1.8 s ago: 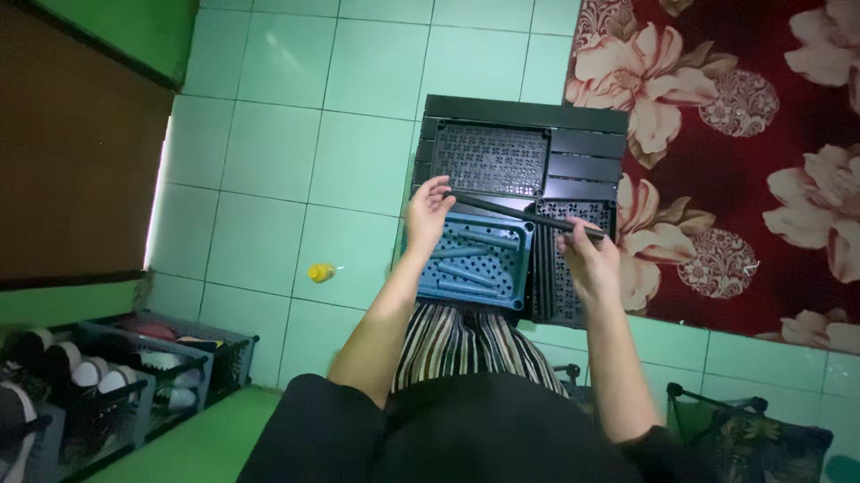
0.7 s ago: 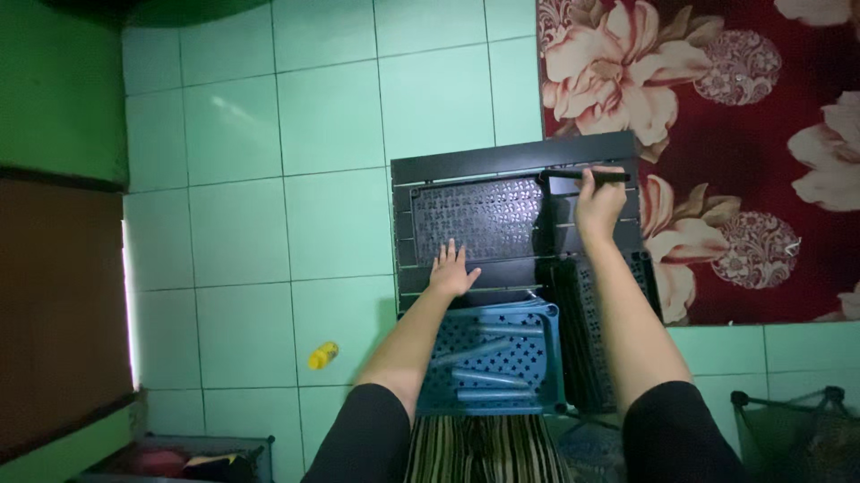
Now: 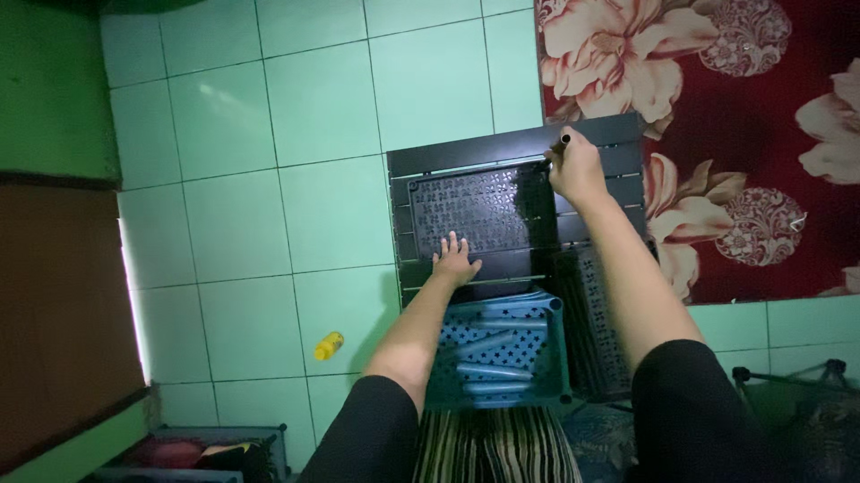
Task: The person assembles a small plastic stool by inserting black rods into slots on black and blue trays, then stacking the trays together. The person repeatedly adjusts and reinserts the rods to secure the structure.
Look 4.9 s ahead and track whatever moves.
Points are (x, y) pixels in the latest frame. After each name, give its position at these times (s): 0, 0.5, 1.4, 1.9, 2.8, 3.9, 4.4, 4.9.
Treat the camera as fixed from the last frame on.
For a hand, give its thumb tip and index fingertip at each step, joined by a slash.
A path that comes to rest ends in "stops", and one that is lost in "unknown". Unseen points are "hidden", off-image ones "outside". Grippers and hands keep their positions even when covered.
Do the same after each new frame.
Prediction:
black plastic rod: (558, 148) (574, 148) (570, 154) (569, 173) stops
black plastic rod: hidden hidden hidden hidden (573, 311) (611, 305) (579, 312) (625, 277)
left hand: (481, 263)/(463, 238) (481, 263)/(464, 238) (479, 263)/(462, 239) (480, 268)/(459, 238) (502, 326)/(486, 291) (513, 311)/(517, 296) (495, 309)/(493, 296) (518, 294)/(508, 256)
right hand: (552, 152)/(562, 148) (567, 152)/(574, 148) (554, 163)/(552, 161) (593, 210)/(609, 195) (573, 337)/(593, 330) (601, 318)/(643, 287) (631, 295)/(688, 290) (619, 265)/(626, 263)

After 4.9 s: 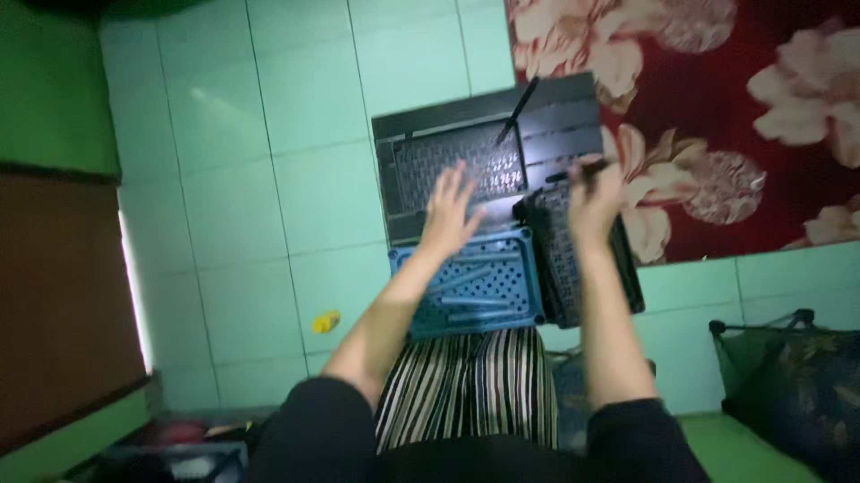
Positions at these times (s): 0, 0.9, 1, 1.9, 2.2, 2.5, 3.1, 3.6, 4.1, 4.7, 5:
black plastic rod: (578, 170) (550, 182) stops
black plastic rod: hidden hidden hidden hidden (608, 219) (591, 230) (574, 240) (629, 271) (482, 189) (375, 168) (430, 145)
left hand: (489, 214)/(478, 178) (470, 212)/(458, 198) (469, 212)/(458, 198) (442, 219)/(423, 197) (444, 281)/(421, 257) (447, 290)/(424, 264) (419, 262)/(404, 233) (377, 203)/(373, 179) (408, 197)/(414, 186) (335, 175)/(334, 158) (378, 212)/(384, 181)
right hand: (576, 168)/(582, 165) (556, 185)/(555, 180) (554, 184)/(551, 179) (582, 214)/(607, 188) (613, 251)/(625, 245) (604, 253)/(618, 248) (589, 272)/(592, 267) (584, 236)/(600, 239) (457, 187)/(464, 180) (399, 181)/(403, 163) (411, 150)/(417, 148)

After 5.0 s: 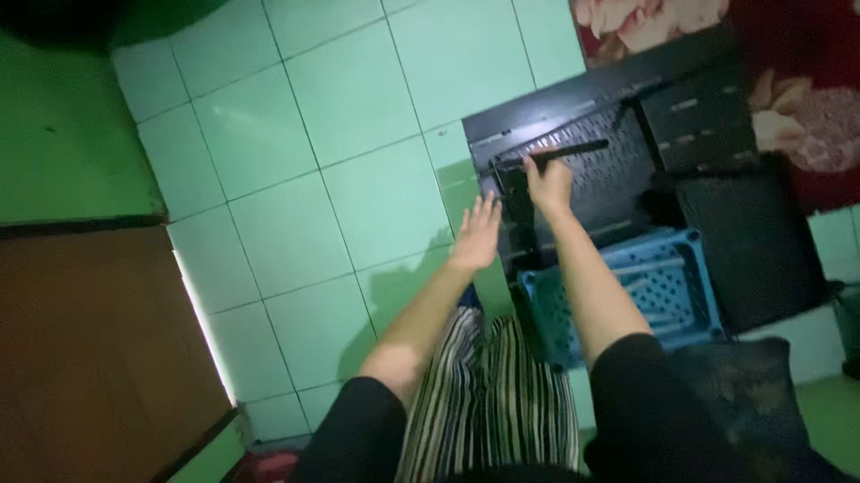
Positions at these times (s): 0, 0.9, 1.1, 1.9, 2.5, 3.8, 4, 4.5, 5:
black plastic rod: (554, 153) (503, 144) (507, 150) (483, 162) (484, 164) (489, 148) stops
black plastic rod: hidden hidden hidden hidden hidden (776, 247) (723, 271) (543, 213) (541, 232)
left hand: (493, 233)/(499, 199) (510, 231)/(507, 194) (512, 220)/(499, 195) (490, 157)/(495, 155) (491, 163)/(492, 154) (578, 307)/(555, 279) (554, 300)/(538, 274) (511, 246)/(510, 225) (517, 244)/(522, 228)
right hand: (527, 160)/(534, 157) (497, 150)/(501, 142) (495, 163)/(510, 138) (528, 207)/(548, 176) (531, 203)/(547, 175) (773, 288)/(795, 282) (682, 286)/(691, 277) (542, 235)/(546, 229) (535, 247)/(537, 240)

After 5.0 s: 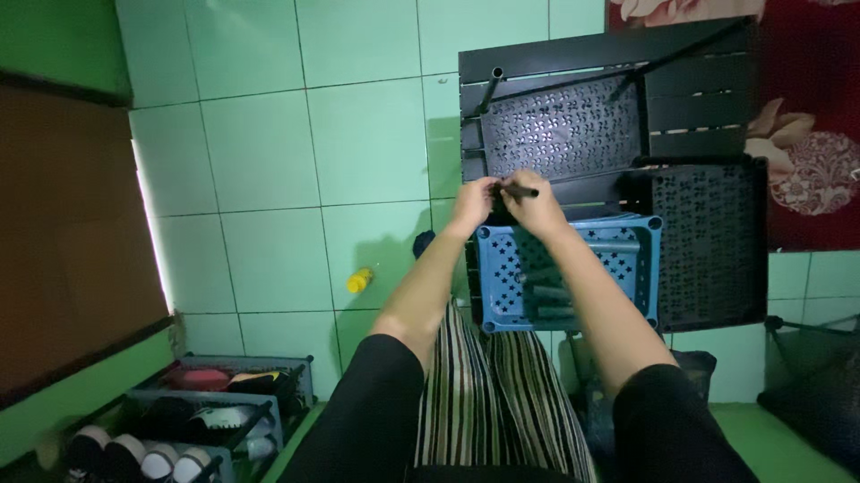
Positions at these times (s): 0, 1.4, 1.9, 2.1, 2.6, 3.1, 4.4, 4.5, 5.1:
black plastic rod: (517, 190) (482, 195) (481, 192) (472, 189) (479, 161) (479, 161) hidden hidden hidden
black perforated tray: (707, 244) (707, 244) (707, 244) (707, 244) (707, 244) (692, 243) (582, 116) (568, 122) (576, 113)
left hand: (491, 196)/(499, 181) (489, 175)/(488, 171) (484, 179)/(490, 170) (474, 195)/(469, 162) (456, 276)/(435, 243) (473, 291)/(456, 254) (450, 201)/(450, 193) (445, 192)/(451, 191) (460, 181)/(453, 170)
right hand: (505, 191)/(508, 184) (537, 191)/(546, 161) (535, 199)/(546, 165) (547, 184)/(555, 157) (674, 291)/(674, 308) (663, 303)/(662, 305) (715, 138)/(723, 132) (697, 140)/(701, 133) (700, 142)/(709, 137)

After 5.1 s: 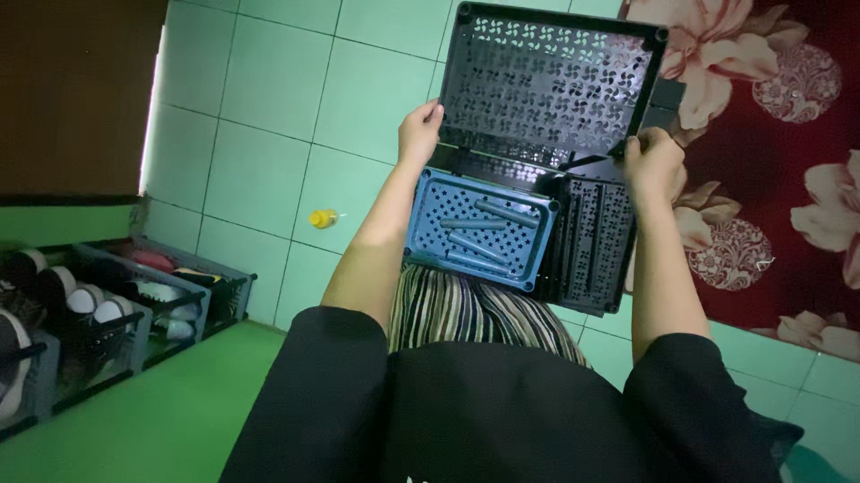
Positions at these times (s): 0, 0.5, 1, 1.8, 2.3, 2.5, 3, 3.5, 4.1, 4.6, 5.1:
black perforated tray: (550, 85) (552, 87) (551, 85) (558, 90) (559, 88) (560, 89) (556, 89) (557, 90) (551, 88) (551, 82) (560, 70)
left hand: (440, 107)/(439, 100) (445, 106)/(444, 100) (445, 102)/(442, 97) (446, 108)/(448, 103) (446, 107)/(448, 103) (446, 107)/(448, 103) (445, 108)/(447, 105) (445, 108)/(447, 105) (444, 107)/(443, 104) (446, 106)/(444, 112) (449, 62)/(451, 59)
right hand: (631, 140)/(639, 140) (632, 144)/(640, 144) (647, 144)/(643, 142) (610, 170)/(617, 163) (634, 158)/(619, 159) (633, 157)/(619, 158) (629, 157)/(615, 157) (628, 160)/(614, 158) (620, 154)/(605, 158) (623, 152)/(615, 150) (540, 65)/(554, 38)

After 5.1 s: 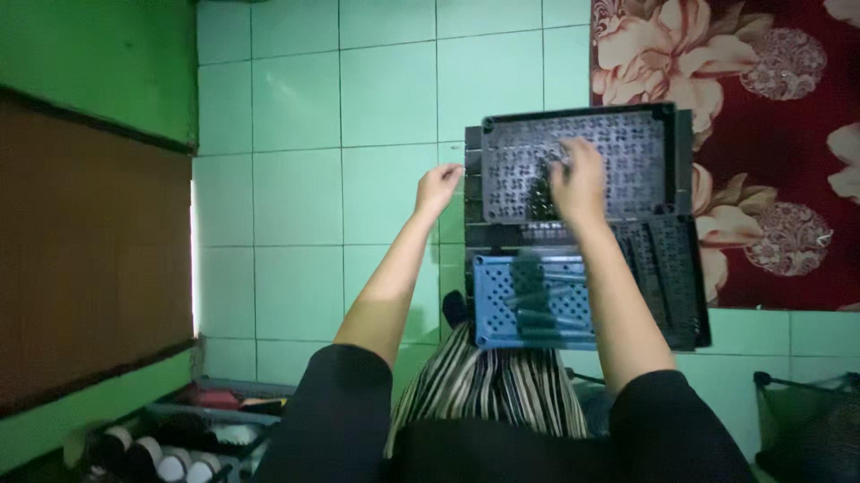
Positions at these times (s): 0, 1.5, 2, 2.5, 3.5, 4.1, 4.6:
left hand: (462, 171)/(461, 167) (482, 143)/(494, 122) (484, 143)/(494, 121) (480, 144)/(490, 117) (495, 222)/(497, 206) (495, 221)/(497, 204) (479, 220)/(477, 209)
right hand: (557, 164)/(564, 141) (482, 144)/(499, 106) (484, 140)/(497, 107) (482, 142)/(496, 108) (505, 226)/(499, 211) (503, 226)/(494, 211) (565, 234)/(566, 205)

